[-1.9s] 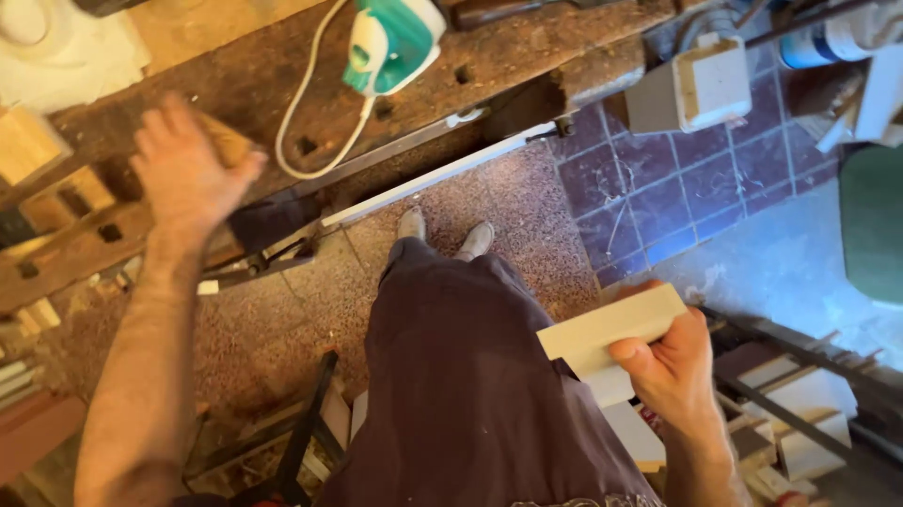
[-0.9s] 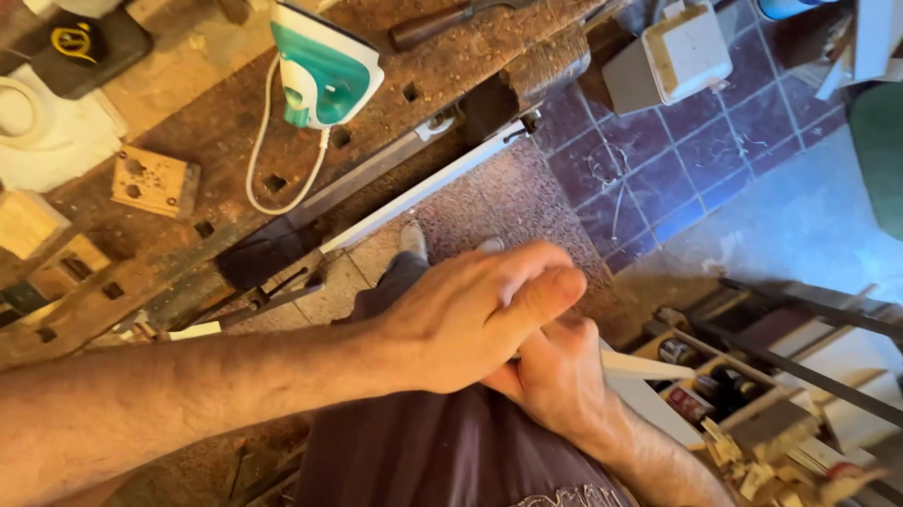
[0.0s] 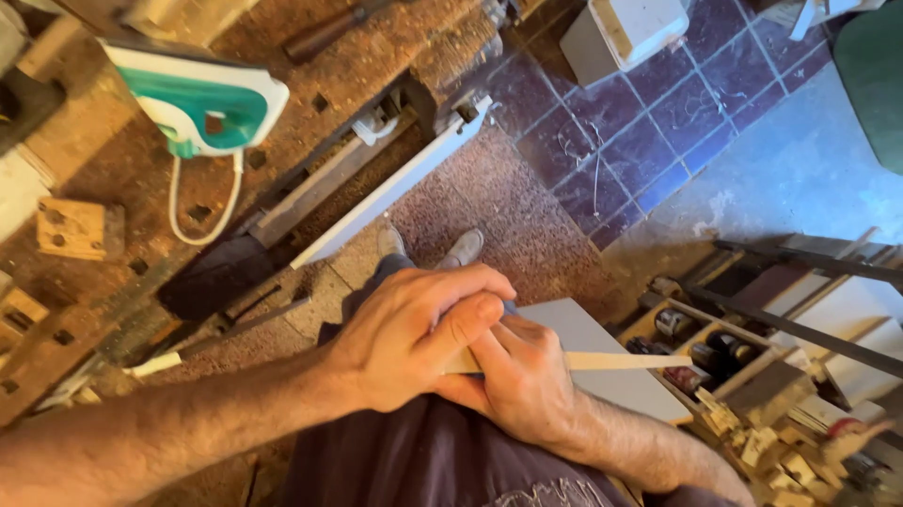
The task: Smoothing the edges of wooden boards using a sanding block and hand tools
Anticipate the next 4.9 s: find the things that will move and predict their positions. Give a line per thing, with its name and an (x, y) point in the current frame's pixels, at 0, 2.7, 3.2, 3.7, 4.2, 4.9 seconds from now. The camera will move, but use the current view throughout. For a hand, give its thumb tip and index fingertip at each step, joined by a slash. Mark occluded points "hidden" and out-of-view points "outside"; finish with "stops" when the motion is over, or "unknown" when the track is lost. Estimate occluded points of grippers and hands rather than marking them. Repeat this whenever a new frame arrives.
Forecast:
narrow white board: (593, 362) (745, 347) (621, 358) (612, 384) (605, 386) (576, 369)
wide chisel with wooden handle: (346, 20) hidden hidden (423, 46) (407, 95) (353, 235)
right hand: (429, 373)/(460, 336) (781, 421)/(771, 421) (632, 408)/(617, 403) (619, 421)/(609, 420) (610, 423)/(601, 425) (585, 423)/(575, 416)

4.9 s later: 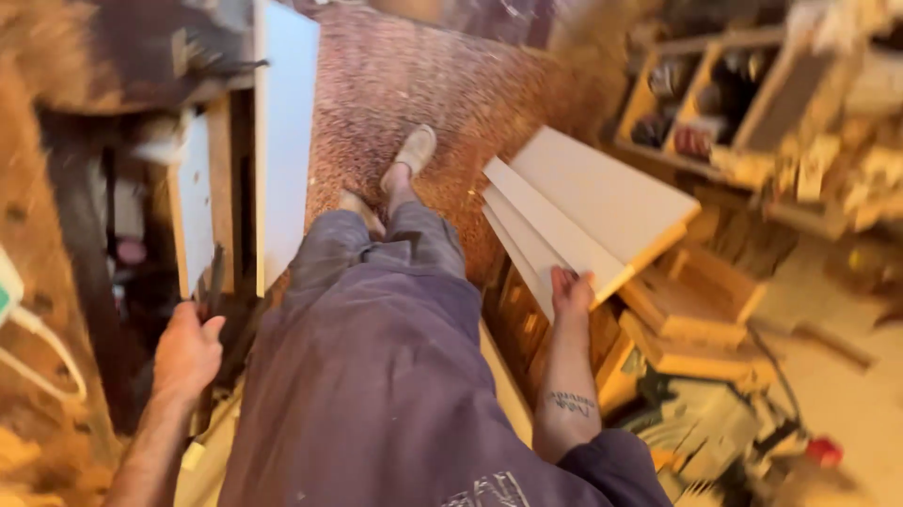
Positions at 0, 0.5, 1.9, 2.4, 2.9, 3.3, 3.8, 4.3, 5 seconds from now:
narrow white board: hidden (178, 488) outside outside hidden hidden hidden hidden hidden
wide chisel with wooden handle: (212, 286) hidden outside outside outside (127, 316) hidden hidden hidden
left hand: (219, 320)/(205, 316) (281, 438)/(278, 433) outside outside outside (156, 315)/(166, 313) unknown
right hand: (589, 272)/(579, 269) (437, 181)/(453, 175) outside/(160, 493) outside unknown

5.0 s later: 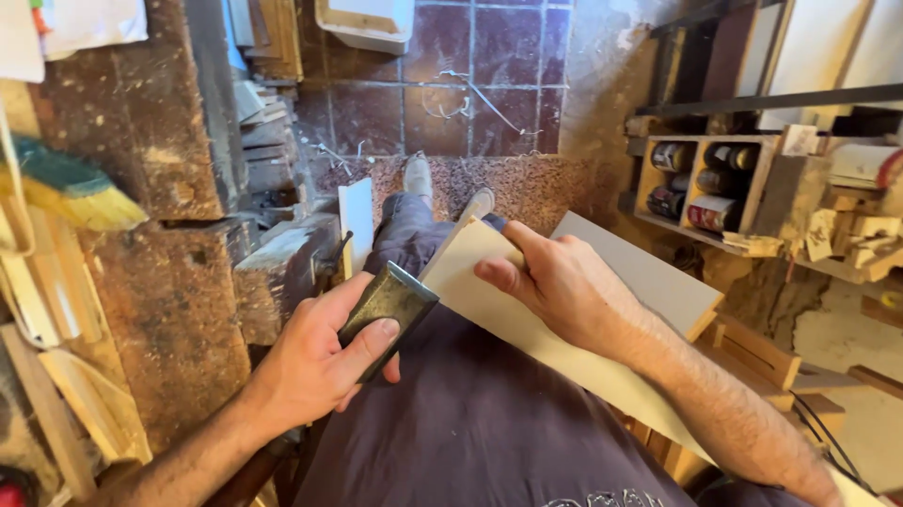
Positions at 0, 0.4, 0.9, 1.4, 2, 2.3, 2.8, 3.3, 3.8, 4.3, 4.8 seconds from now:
narrow white board: (564, 349) (615, 372) (695, 344) (528, 212) (637, 153) (683, 231) (614, 230) (656, 263) (504, 265) (496, 300) (486, 316)
wide chisel with wooden handle: (385, 314) (394, 328) (395, 313) (291, 283) (440, 324) (408, 370) (385, 352) (356, 332) (372, 460) (419, 468) (401, 454)
left hand: (395, 323)/(403, 307) (401, 337)/(386, 340) (405, 323)/(398, 322) (380, 275)/(368, 254) (574, 234)/(479, 231) (578, 216)/(464, 215) (536, 239)/(440, 240) (528, 249)/(448, 255) (450, 477)/(377, 385) outside/(445, 372) (436, 489)/(442, 362)
right hand: (481, 269)/(524, 266) (453, 322)/(489, 285) (467, 313)/(510, 283) (528, 204)/(578, 181) (736, 171)/(659, 54) (665, 70)/(659, 121) (596, 158)/(646, 171) unknown

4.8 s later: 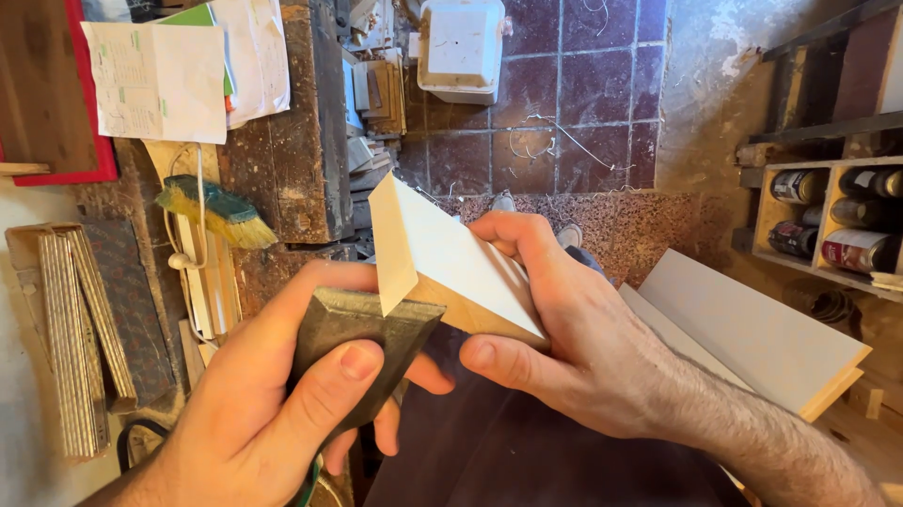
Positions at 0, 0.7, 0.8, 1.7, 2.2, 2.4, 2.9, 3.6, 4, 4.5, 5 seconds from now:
narrow white board: (454, 270) (441, 278) (444, 279) (484, 243) (562, 203) (619, 198) (590, 229) (593, 249) (551, 229) (562, 224) (592, 220)
wide chisel with wooden handle: (360, 338) (389, 344) (389, 345) (380, 358) (427, 339) (422, 344) (416, 350) (407, 273) (395, 329) (406, 281) (405, 243)
left hand: (369, 351)/(409, 294) (399, 356)/(423, 387) (395, 360)/(422, 387) (407, 371)/(438, 350) (451, 360)/(484, 294) (447, 361)/(474, 295) (474, 325)/(439, 245) (470, 265)/(440, 205) (425, 253)/(429, 238) (455, 242)/(436, 219) (449, 232)/(438, 217)
right hand: (471, 344)/(471, 243) (442, 365)/(466, 253) (443, 366)/(467, 253) (480, 324)/(512, 214) (536, 279)/(561, 182) (558, 281)/(628, 184) (523, 278)/(640, 191) (580, 270)/(615, 259) (542, 252)/(576, 200) (551, 241)/(584, 199) (585, 230)/(612, 207)

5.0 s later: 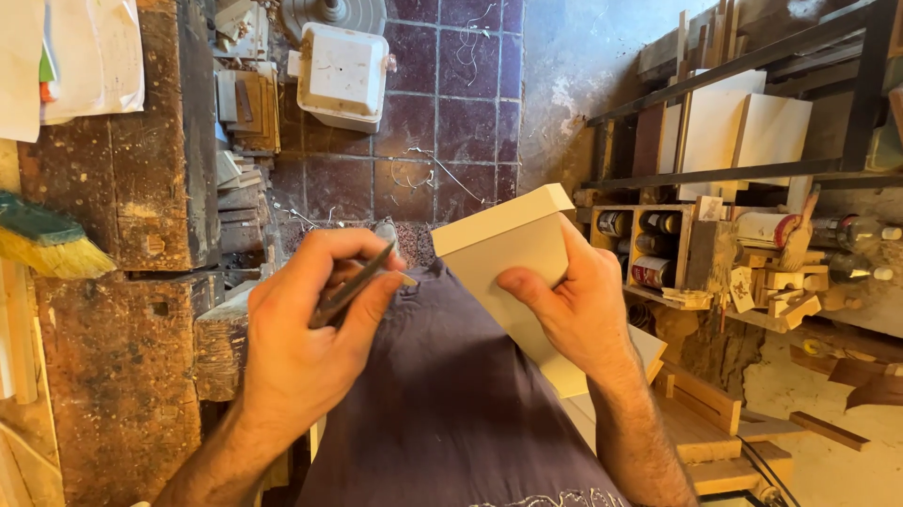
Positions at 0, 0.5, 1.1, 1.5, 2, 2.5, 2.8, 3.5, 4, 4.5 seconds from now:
narrow white board: (508, 261) (507, 266) (509, 265) (505, 268) (487, 278) (462, 294) (455, 314) (460, 347) (449, 358) (466, 307)
wide chisel with wooden handle: (353, 286) (340, 278) (408, 291) (406, 293) (386, 302) (377, 313) (369, 329) (384, 347) (401, 304) (353, 327)
left hand: (398, 275)/(386, 260) (381, 275)/(354, 243) (428, 300)/(440, 276) (426, 303)/(436, 278) (400, 311)/(410, 329) (390, 331)/(369, 346) (382, 349)/(321, 362) (395, 354)/(341, 372) (411, 299)/(373, 340) (369, 322)/(365, 365)
right hand: (505, 269)/(522, 249) (504, 274)/(518, 245) (505, 276)/(518, 248) (501, 283)/(512, 252) (482, 295)/(494, 257) (444, 325)/(491, 297) (444, 348)/(485, 305) (429, 383)/(472, 342) (420, 382)/(470, 346) (456, 336)/(496, 311)

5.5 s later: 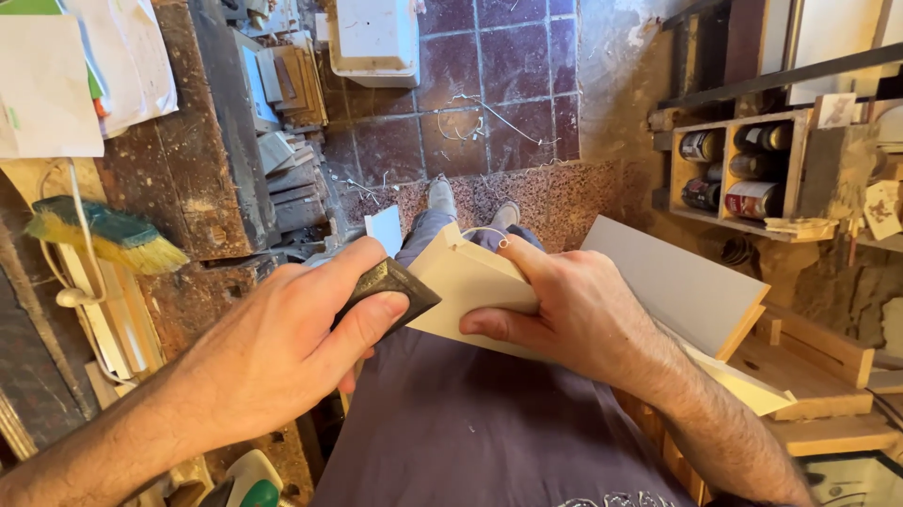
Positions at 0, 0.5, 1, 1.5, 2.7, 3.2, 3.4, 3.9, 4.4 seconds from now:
narrow white board: (487, 292) (490, 299) (486, 294) (493, 249) (545, 333) (567, 330) (573, 333) (486, 288) (475, 368)
wide chisel with wooden handle: (388, 293) (415, 289) (375, 272) (321, 256) (370, 398) (387, 393) (390, 393) (343, 341) (247, 447)
left hand: (398, 301)/(362, 317) (421, 292)/(387, 312) (407, 294)/(403, 289) (431, 301)/(412, 232) (486, 381)/(477, 348) (503, 380)/(495, 344) (507, 382)/(496, 342) (440, 346)/(425, 303) (283, 456)/(290, 415)
right hand: (466, 327)/(518, 286) (465, 332)/(518, 289) (464, 326)/(521, 287) (486, 289)/(540, 247) (708, 247)/(678, 229) (624, 314)/(690, 235) (630, 305)/(669, 265) (519, 314)/(497, 248) (463, 362)/(483, 339)

